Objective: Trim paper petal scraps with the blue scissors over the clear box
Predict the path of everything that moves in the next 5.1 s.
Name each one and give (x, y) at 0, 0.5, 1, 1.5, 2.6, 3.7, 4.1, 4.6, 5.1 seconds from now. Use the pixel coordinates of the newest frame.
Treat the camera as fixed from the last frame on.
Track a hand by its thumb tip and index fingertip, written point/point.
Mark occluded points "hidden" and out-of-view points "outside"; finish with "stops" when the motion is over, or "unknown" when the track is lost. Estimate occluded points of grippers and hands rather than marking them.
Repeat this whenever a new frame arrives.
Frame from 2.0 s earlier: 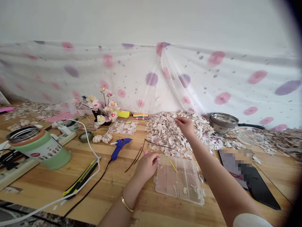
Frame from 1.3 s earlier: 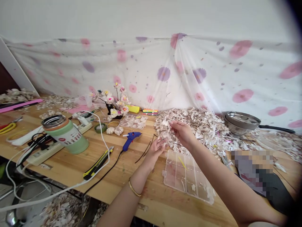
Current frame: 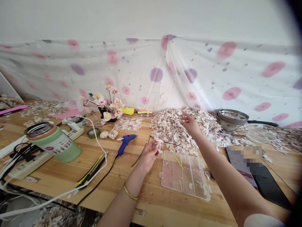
white papery petal scrap: (159, 143) (160, 143) (164, 152) (164, 151) (166, 154) (170, 167) (171, 159) (172, 157) (176, 164)
left hand: (160, 147)/(157, 142) (159, 145)/(158, 141) (165, 150)/(164, 150) (164, 151)/(162, 150) (168, 154)/(165, 156) (169, 166)/(172, 169) (169, 157)/(169, 159) (168, 156)/(169, 160) (175, 168)/(175, 170)
right hand: (179, 121)/(181, 113) (164, 148)/(160, 145) (165, 150)/(165, 158) (167, 153)/(165, 144) (168, 152)/(167, 153) (199, 147)/(196, 146) (173, 161)/(171, 159) (175, 155)/(178, 161) (179, 161)/(181, 166)

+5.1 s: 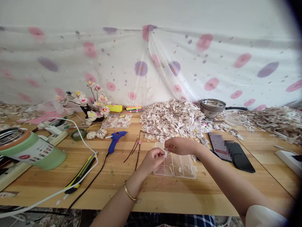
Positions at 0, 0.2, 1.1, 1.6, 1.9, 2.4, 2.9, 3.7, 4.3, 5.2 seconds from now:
blue-handled scissors: (212, 153) (212, 153) (206, 152) (227, 155) (215, 159) (167, 165) (163, 165) (164, 166) (165, 166) (169, 167)
white papery petal scrap: (166, 153) (166, 151) (161, 149) (159, 146) (160, 147) (156, 149) (156, 150) (157, 152) (157, 151) (156, 149)
left hand: (165, 156)/(165, 158) (165, 155)/(165, 157) (161, 151)/(160, 154) (159, 149)/(158, 152) (160, 150)/(159, 153) (156, 148)/(156, 152) (155, 150)/(155, 153) stops
right hand: (168, 150)/(170, 154) (166, 147)/(167, 150) (202, 155)/(211, 151) (219, 148)/(218, 148) (214, 160)/(204, 152) (164, 165)/(162, 160) (162, 168)/(161, 163) (161, 167)/(161, 162) (161, 168)/(162, 164) (165, 170)/(166, 166)

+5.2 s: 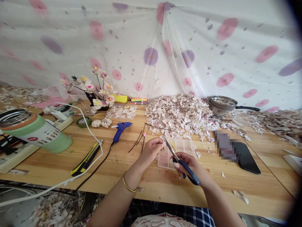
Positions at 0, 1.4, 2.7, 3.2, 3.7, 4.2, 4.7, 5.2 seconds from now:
blue-handled scissors: (180, 162) (185, 164) (180, 156) (187, 149) (186, 148) (196, 147) (192, 151) (192, 151)
white papery petal scrap: (164, 143) (166, 145) (173, 165) (178, 157) (175, 152) (171, 145) (176, 133) (174, 134)
left hand: (164, 145)/(162, 149) (165, 147)/(164, 150) (172, 166)/(170, 168) (179, 155)/(175, 157) (177, 149)/(173, 156) (171, 145)/(171, 152) (176, 133)/(174, 140) (175, 135)/(174, 141)
right hand: (173, 164)/(172, 160) (179, 167)/(177, 164) (174, 160)/(174, 153) (180, 149)/(186, 144) (178, 147)/(184, 143) (191, 146)/(193, 142) (192, 154)/(181, 149) (193, 155)/(180, 151)

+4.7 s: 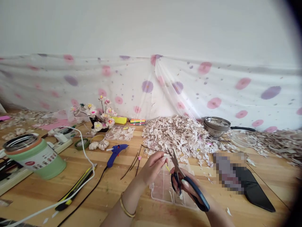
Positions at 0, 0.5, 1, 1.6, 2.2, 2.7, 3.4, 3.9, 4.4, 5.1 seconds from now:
blue-handled scissors: (183, 178) (183, 178) (181, 181) (182, 181) (182, 182) (183, 184) (186, 185) (190, 177) (186, 192) (188, 193)
white papery petal scrap: (167, 157) (166, 158) (165, 159) (164, 161) (164, 162) (163, 162) (164, 166) (167, 170) (167, 173) (166, 175)
left hand: (165, 158)/(166, 165) (166, 159)/(167, 166) (167, 161)/(167, 167) (166, 162)/(166, 168) (165, 162)/(165, 169) (165, 162)/(164, 170) (165, 165)/(164, 172) (168, 171)/(167, 179) (169, 176)/(167, 184) (168, 176)/(166, 185)
right hand: (182, 181)/(173, 176) (183, 183)/(172, 178) (178, 182)/(172, 179) (178, 182)/(172, 182) (178, 185)/(171, 183) (179, 187)/(173, 186) (183, 191)/(175, 189) (193, 186)/(179, 175) (192, 204)/(175, 194) (186, 201)/(177, 197)

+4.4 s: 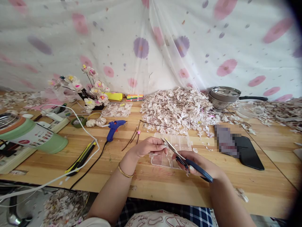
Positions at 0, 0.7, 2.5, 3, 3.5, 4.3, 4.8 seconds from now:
blue-handled scissors: (184, 160) (186, 161) hidden hidden (198, 142) (204, 141) (202, 142)
white papery petal scrap: (166, 145) (165, 146) (108, 80) hidden hidden hidden hidden
left hand: (167, 148)/(166, 154) (166, 148)/(164, 155) (107, 82)/(111, 86) unknown
right hand: (190, 171)/(174, 161) (184, 168)/(175, 164) unknown

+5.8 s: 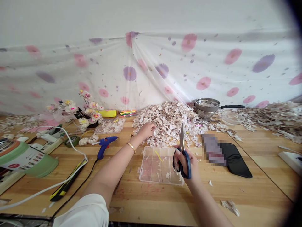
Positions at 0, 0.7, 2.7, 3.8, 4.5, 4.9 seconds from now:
left hand: (157, 130)/(156, 128) (158, 125)/(157, 123) (113, 110)/(112, 108) unknown

